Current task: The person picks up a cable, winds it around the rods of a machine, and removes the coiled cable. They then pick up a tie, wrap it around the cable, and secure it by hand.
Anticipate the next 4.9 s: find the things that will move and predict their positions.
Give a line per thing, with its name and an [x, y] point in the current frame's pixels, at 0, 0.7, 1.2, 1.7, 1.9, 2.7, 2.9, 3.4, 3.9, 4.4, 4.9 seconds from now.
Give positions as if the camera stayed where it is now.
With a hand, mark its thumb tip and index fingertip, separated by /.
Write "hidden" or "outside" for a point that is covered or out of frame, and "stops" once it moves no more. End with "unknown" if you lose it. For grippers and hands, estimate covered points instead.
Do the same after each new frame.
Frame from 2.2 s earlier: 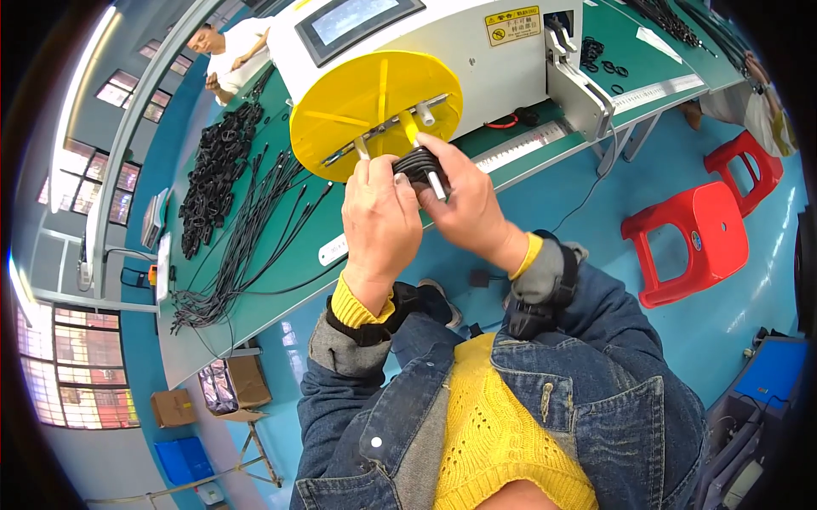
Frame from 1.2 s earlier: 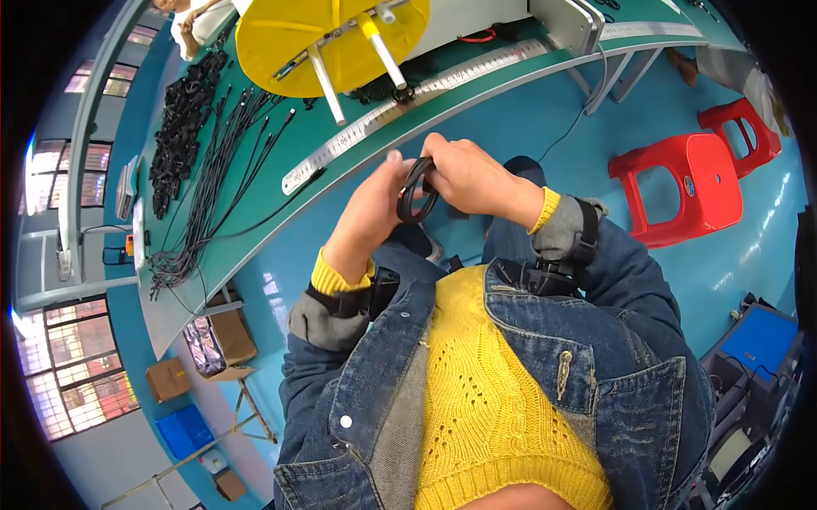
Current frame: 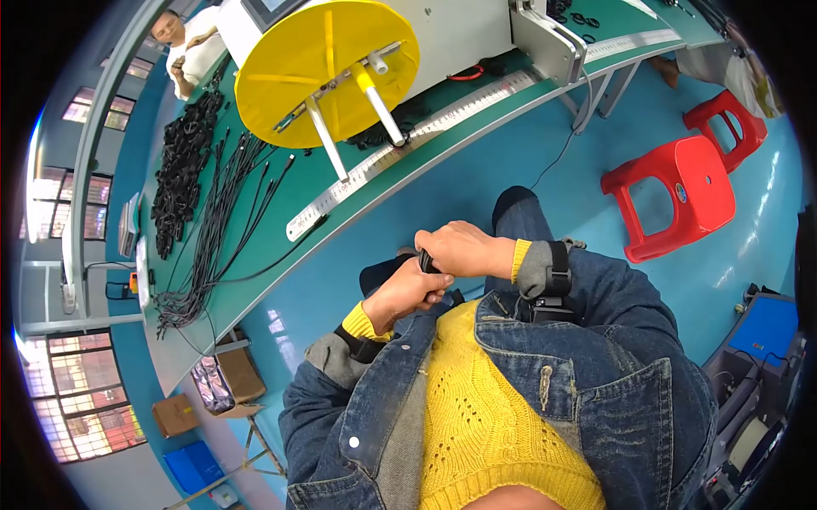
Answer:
black cable: [426, 263] [422, 229] [380, 181] [378, 209] [402, 230] [408, 252] [416, 248] [431, 257] [409, 256] [349, 276] hidden
small black elastic tie: hidden hidden [430, 114] [429, 233] [435, 206] [417, 237] [417, 233] [413, 243] [409, 254] hidden hidden
left hand: [451, 280]/[443, 284] [446, 232]/[442, 236] [404, 172]/[402, 172] [408, 207]/[401, 195] [430, 234]/[425, 221] [397, 242]/[423, 238] [395, 233]/[429, 245] [458, 276]/[452, 262] [403, 247]/[431, 250] [346, 271]/[365, 267] [216, 239]/[205, 237]
right hand: [434, 259]/[426, 246] [433, 108]/[434, 107] [431, 113]/[432, 115] [434, 224]/[424, 229] [442, 214]/[432, 211] [425, 232]/[426, 219] [421, 233]/[422, 218] [423, 243]/[438, 234] [421, 202]/[435, 222] [452, 251]/[465, 259] [458, 254]/[464, 259]

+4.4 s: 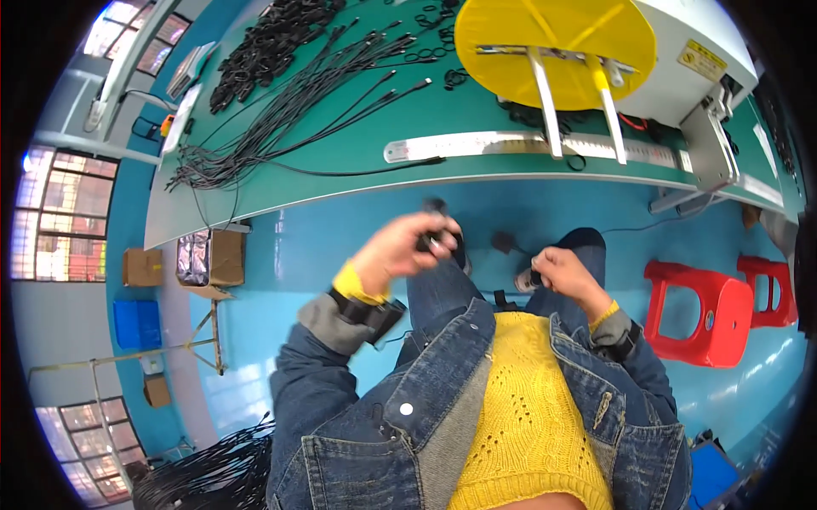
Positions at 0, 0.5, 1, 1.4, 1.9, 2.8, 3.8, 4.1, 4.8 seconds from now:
black cable: hidden hidden hidden hidden [414, 249] [566, 90] [526, 62] [522, 67] [574, 94]
left hand: [435, 221]/[454, 227] [289, 115]/[278, 107] [285, 79]/[276, 83] [235, 216]/[241, 200] [399, 255]/[386, 222] [538, 89]/[537, 78] [504, 75]/[506, 72] [499, 91]/[496, 76] [539, 128]/[545, 90]
right hand: [534, 257]/[539, 270] [533, 261]/[534, 268] [536, 260]/[538, 268] [501, 243]/[513, 183] [477, 246]/[480, 237] [614, 131]/[625, 110] [589, 201]/[599, 215] [582, 214]/[589, 223] [581, 222]/[586, 226]

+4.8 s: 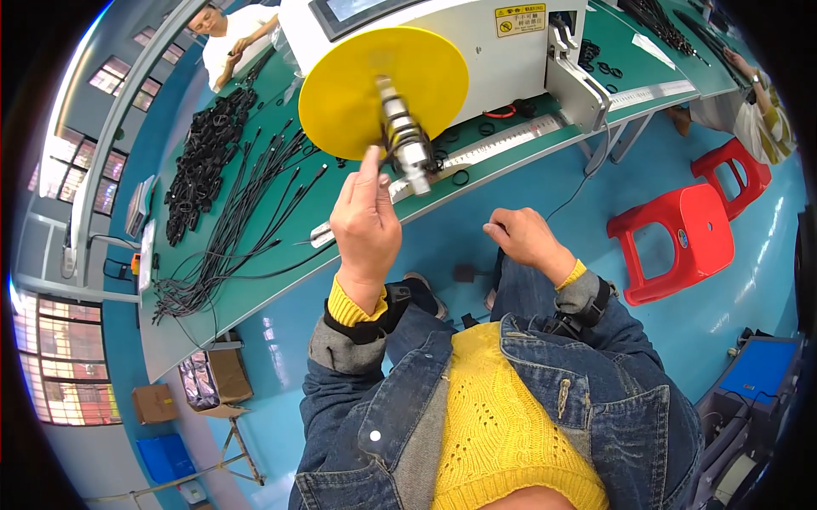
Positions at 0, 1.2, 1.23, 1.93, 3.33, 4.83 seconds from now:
black cable: [402, 135] [421, 146] [423, 145] [449, 252] [450, 278] [416, 238]
small black elastic tie: [460, 177] [460, 177] [460, 177] [460, 177] [460, 177] [440, 234]
left hand: [389, 177]/[377, 147] [417, 159]/[401, 141] [418, 159]/[402, 143] [460, 234]/[470, 244] [468, 269]/[464, 292] [444, 242]/[442, 243]
right hand: [488, 227]/[497, 228] [422, 160]/[439, 119] [423, 159]/[440, 121] [457, 235]/[459, 217] [452, 272]/[450, 261] [446, 232]/[448, 240]

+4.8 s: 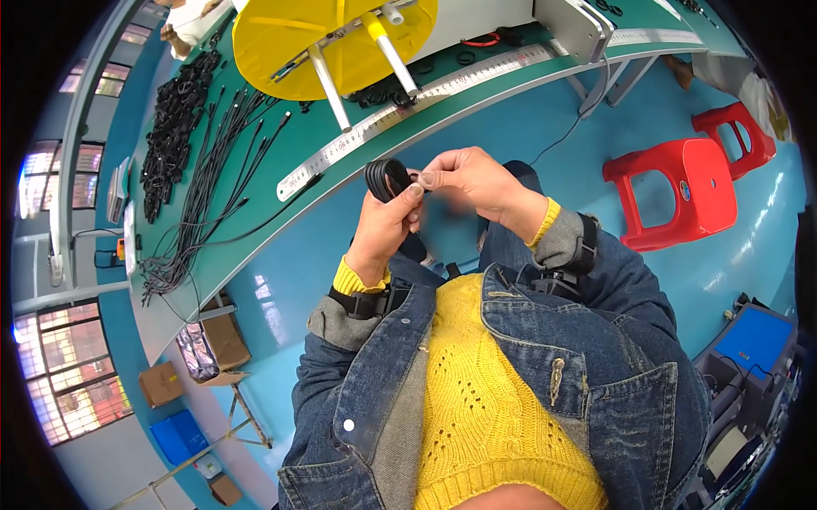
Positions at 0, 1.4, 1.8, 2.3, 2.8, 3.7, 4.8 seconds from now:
black cable: [388, 181] [431, 204] [435, 207] [188, 185] hidden hidden hidden
black cable: hidden hidden hidden hidden hidden [373, 160] [317, 65]
small black elastic tie: [415, 175] [438, 200] hidden hidden hidden hidden hidden
left hand: [421, 183]/[418, 185] [441, 213]/[431, 186] [453, 218]/[444, 210] [196, 197]/[215, 193] [217, 222]/[217, 214] [406, 128]/[403, 104] [306, 91]/[298, 79]
right hand: [422, 172]/[426, 182] [438, 222]/[426, 188] [415, 218]/[430, 199] [448, 227]/[462, 220] [454, 229]/[460, 217] [512, 107]/[498, 78] [472, 104]/[481, 106]

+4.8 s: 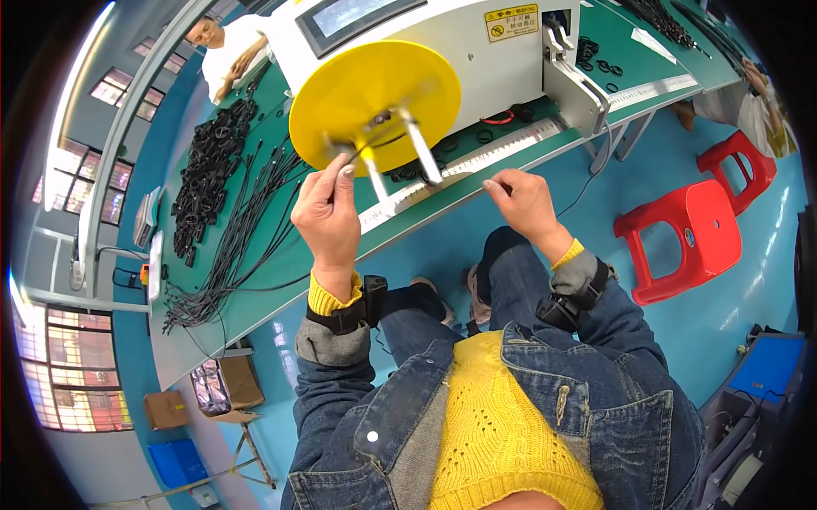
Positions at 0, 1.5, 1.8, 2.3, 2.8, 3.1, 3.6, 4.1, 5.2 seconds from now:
black cable: [357, 148] [395, 152] [395, 158] [405, 152] [412, 162] [422, 163] [430, 181] [447, 266] [449, 292]
left hand: [349, 170]/[342, 159] [416, 191]/[407, 171] [405, 193]/[400, 184] [396, 175]/[363, 132] [410, 177]/[390, 148] [416, 182]/[401, 162] [431, 200]/[414, 191] [434, 237]/[446, 240] [463, 304]/[461, 311]
right hand: [488, 182]/[496, 183] [413, 184]/[418, 192] [411, 177]/[413, 191] [416, 176]/[433, 99] [421, 181]/[425, 126] [422, 184]/[426, 158] [421, 194]/[435, 180] [456, 248]/[456, 236] [457, 286]/[450, 279]

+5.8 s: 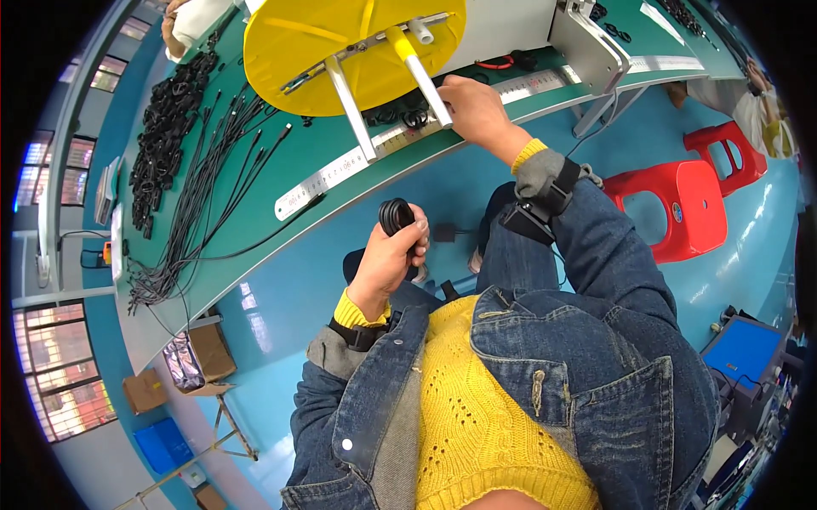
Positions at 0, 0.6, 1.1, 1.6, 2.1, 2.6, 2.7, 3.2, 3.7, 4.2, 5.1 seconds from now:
black cable: [398, 221] [397, 209] [426, 238] [424, 239] [396, 249] [147, 188] hidden hidden hidden hidden hidden
black cable: [255, 245] [255, 245] [255, 245] [255, 245] [255, 245] [255, 245] [255, 245] [255, 245] [235, 287] [317, 279] [377, 97]
small black elastic tie: hidden [431, 206] [427, 217] [434, 229] [397, 249] hidden hidden hidden hidden hidden hidden
left hand: [421, 222]/[420, 225] [422, 214]/[426, 215] [445, 253]/[442, 252] [450, 263]/[442, 243] [412, 246]/[424, 257] [144, 219]/[170, 209] [148, 220]/[160, 211] [221, 202]/[211, 204] [174, 275]/[176, 269] [260, 312]/[263, 311] [355, 119]/[355, 102]
right hand: [439, 106]/[436, 99] [442, 211]/[433, 214] [445, 234]/[431, 214] [433, 227]/[441, 220] [425, 212]/[443, 222] [462, 250]/[474, 251] [458, 250]/[468, 251] [461, 250]/[470, 251] [447, 238]/[445, 216] [443, 252]/[408, 264] [460, 99]/[460, 79]

